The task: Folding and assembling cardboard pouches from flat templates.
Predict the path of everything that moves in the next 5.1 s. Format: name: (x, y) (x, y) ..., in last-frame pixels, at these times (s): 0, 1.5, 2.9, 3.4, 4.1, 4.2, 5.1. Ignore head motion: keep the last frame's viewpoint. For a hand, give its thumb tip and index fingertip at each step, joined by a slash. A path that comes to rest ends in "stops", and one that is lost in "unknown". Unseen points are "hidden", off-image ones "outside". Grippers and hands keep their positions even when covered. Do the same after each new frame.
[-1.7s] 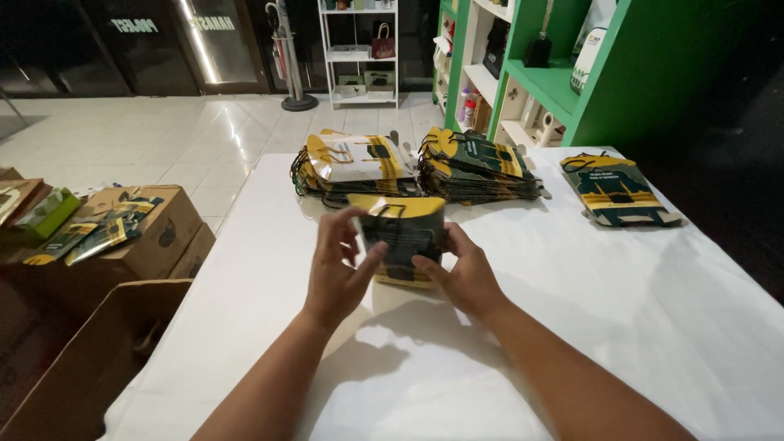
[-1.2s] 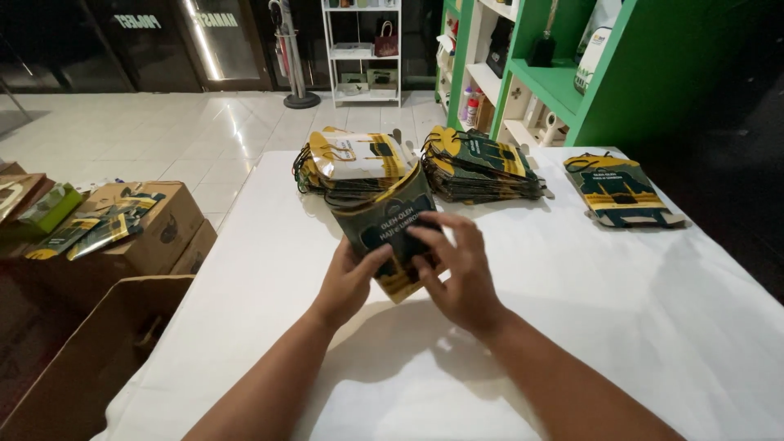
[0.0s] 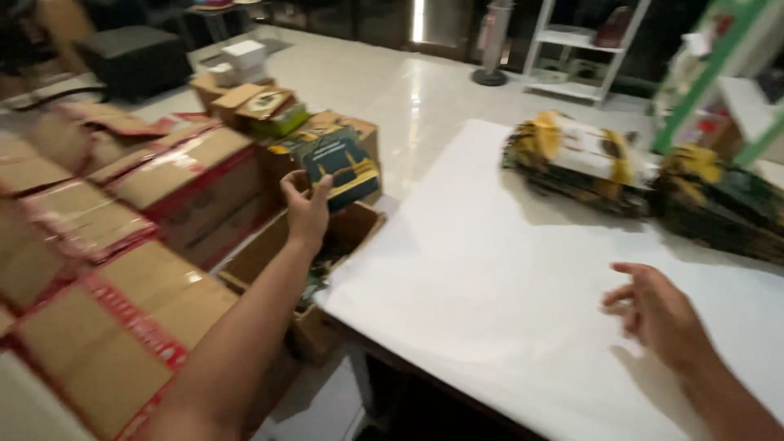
green and yellow cardboard pouch: outside outside (619, 243) (631, 224) (651, 235) (651, 236) (658, 246)
left hand: (327, 179)/(307, 178) (615, 283)/(622, 277) (585, 216)/(591, 219) (542, 198)/(548, 198) (616, 235)/(618, 203) (609, 238)/(616, 202) (652, 294)/(625, 211)
right hand: (640, 272)/(614, 269) outside (650, 257)/(625, 267) (676, 257)/(680, 253) (649, 254)/(633, 254) (644, 259)/(630, 244) (683, 265)/(754, 217)

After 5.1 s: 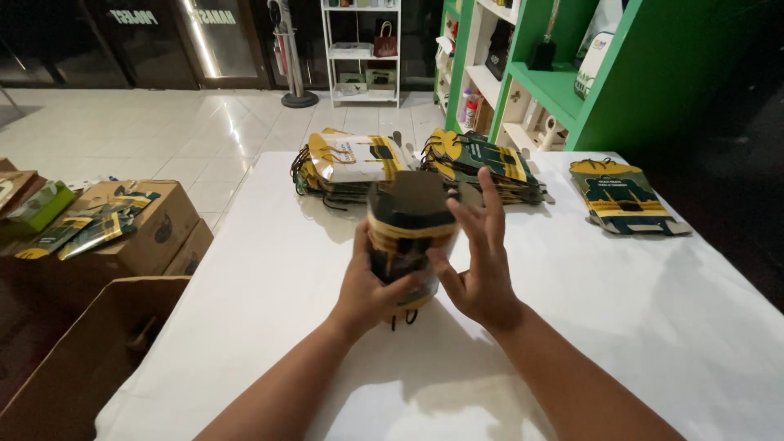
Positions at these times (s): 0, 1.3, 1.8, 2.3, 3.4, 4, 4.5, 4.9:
green and yellow cardboard pouch: (408, 243) (408, 253) (402, 250) (411, 248) (407, 250) (407, 249) (418, 229) (421, 232)
left hand: (430, 279)/(389, 214) (371, 238)/(387, 234) (366, 227)/(378, 205) (411, 268)/(407, 234) (398, 270)/(401, 253) (375, 261)/(364, 206) (402, 258)/(383, 217) (420, 272)/(410, 251)
right hand: (431, 251)/(451, 199) (453, 237)/(437, 225) (428, 268)/(429, 231) (420, 276)/(434, 237) (423, 264)/(423, 253) (409, 282)/(445, 249) (454, 228)/(450, 213) (421, 257)/(417, 236)

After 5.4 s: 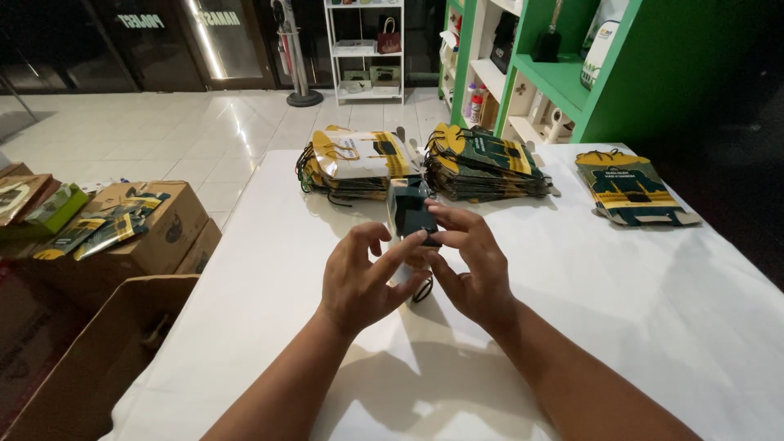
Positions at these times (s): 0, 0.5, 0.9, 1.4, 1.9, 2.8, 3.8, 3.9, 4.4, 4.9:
green and yellow cardboard pouch: (413, 228) (414, 230) (411, 231) (412, 225) (425, 236) (428, 238) (408, 242) (409, 241) (407, 242) (393, 235)
left hand: (423, 262)/(426, 233) (413, 268)/(410, 248) (414, 268)/(407, 250) (402, 249)/(376, 222) (404, 257)/(407, 234) (408, 265)/(400, 255) (407, 255)/(411, 230) (408, 255)/(410, 235) (416, 265)/(415, 252) (398, 248)/(396, 242)
right hand: (425, 254)/(429, 240) (426, 257)/(411, 244) (425, 257)/(421, 248) (432, 277)/(447, 217) (414, 255)/(426, 240) (425, 248)/(436, 254) (420, 254)/(416, 227) (421, 253)/(415, 228) (418, 255)/(417, 239) (418, 257)/(411, 232)

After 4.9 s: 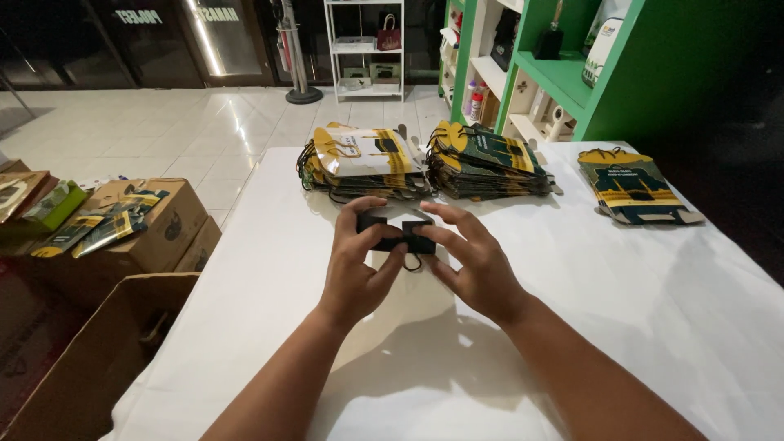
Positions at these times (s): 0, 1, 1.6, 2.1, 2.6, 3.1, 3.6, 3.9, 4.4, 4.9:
green and yellow cardboard pouch: (397, 233) (412, 216) (410, 227) (417, 240) (423, 243) (404, 231) (422, 241) (423, 241) (427, 243) (414, 228)
left hand: (402, 247)/(401, 240) (387, 233)/(385, 220) (393, 234)/(366, 219) (433, 286)/(421, 244) (426, 290)/(425, 249) (422, 277)/(404, 236) (424, 287)/(416, 257) (426, 286)/(415, 255) (433, 290)/(425, 262) (429, 265)/(380, 189)
right hand: (423, 255)/(415, 230) (442, 235)/(441, 206) (424, 256)/(431, 217) (444, 256)/(438, 195) (443, 242)/(443, 211) (430, 258)/(429, 209) (430, 245)/(440, 222) (428, 245)/(440, 223) (438, 238)/(449, 214) (421, 257)/(436, 207)

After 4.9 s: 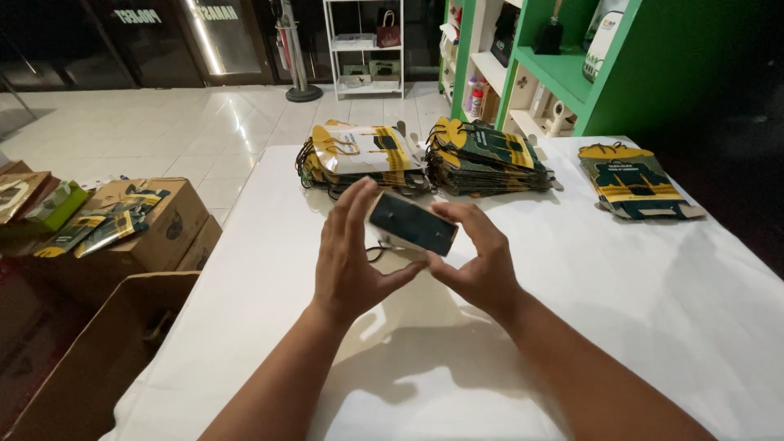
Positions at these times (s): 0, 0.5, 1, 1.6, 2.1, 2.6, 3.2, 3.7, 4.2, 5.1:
green and yellow cardboard pouch: (412, 225) (409, 239) (416, 238) (415, 238) (415, 214) (431, 206) (396, 237) stops
left hand: (427, 262)/(376, 186) (420, 266)/(386, 210) (426, 270)/(395, 229) (424, 269)/(394, 229) (394, 242)/(379, 208) (414, 261)/(397, 226) (415, 280)/(380, 192) (419, 282)/(391, 201) (419, 279)/(388, 200) (426, 279)/(385, 199)
right hand: (419, 254)/(434, 204) (428, 259)/(432, 216) (432, 268)/(433, 228) (434, 264)/(434, 230) (425, 251)/(454, 188) (441, 226)/(461, 183) (406, 293)/(410, 220) (426, 264)/(415, 259) (439, 225)/(431, 224) (424, 245)/(417, 218)

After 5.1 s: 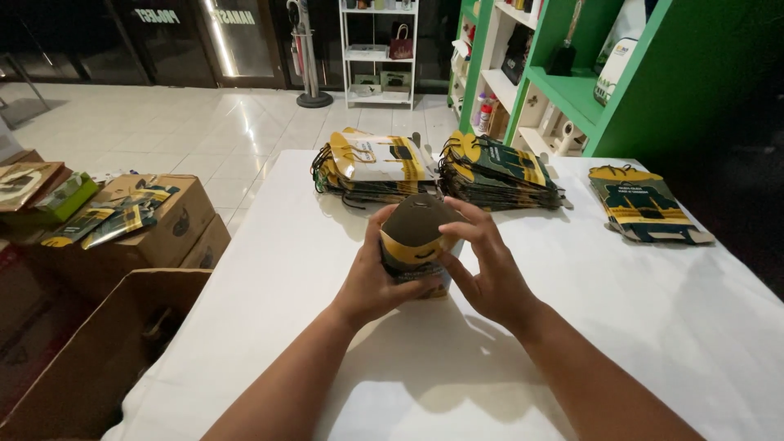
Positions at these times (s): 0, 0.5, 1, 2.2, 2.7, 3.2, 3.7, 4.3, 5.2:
green and yellow cardboard pouch: (416, 247) (414, 254) (424, 252) (422, 248) (421, 274) (415, 278) (427, 248) (427, 252) (431, 259)
left hand: (442, 288)/(405, 207) (414, 246)/(408, 208) (413, 246)/(421, 229) (417, 247)/(401, 219) (434, 281)/(435, 260) (428, 285)/(429, 264) (423, 268)/(415, 231) (414, 246)/(414, 238) (404, 237)/(420, 250)
right hand: (442, 254)/(438, 228) (446, 246)/(437, 211) (442, 252)/(435, 225) (438, 267)/(463, 210) (425, 282)/(415, 255) (414, 285)/(410, 250) (446, 271)/(503, 199) (454, 245)/(442, 229) (440, 250)/(437, 249)

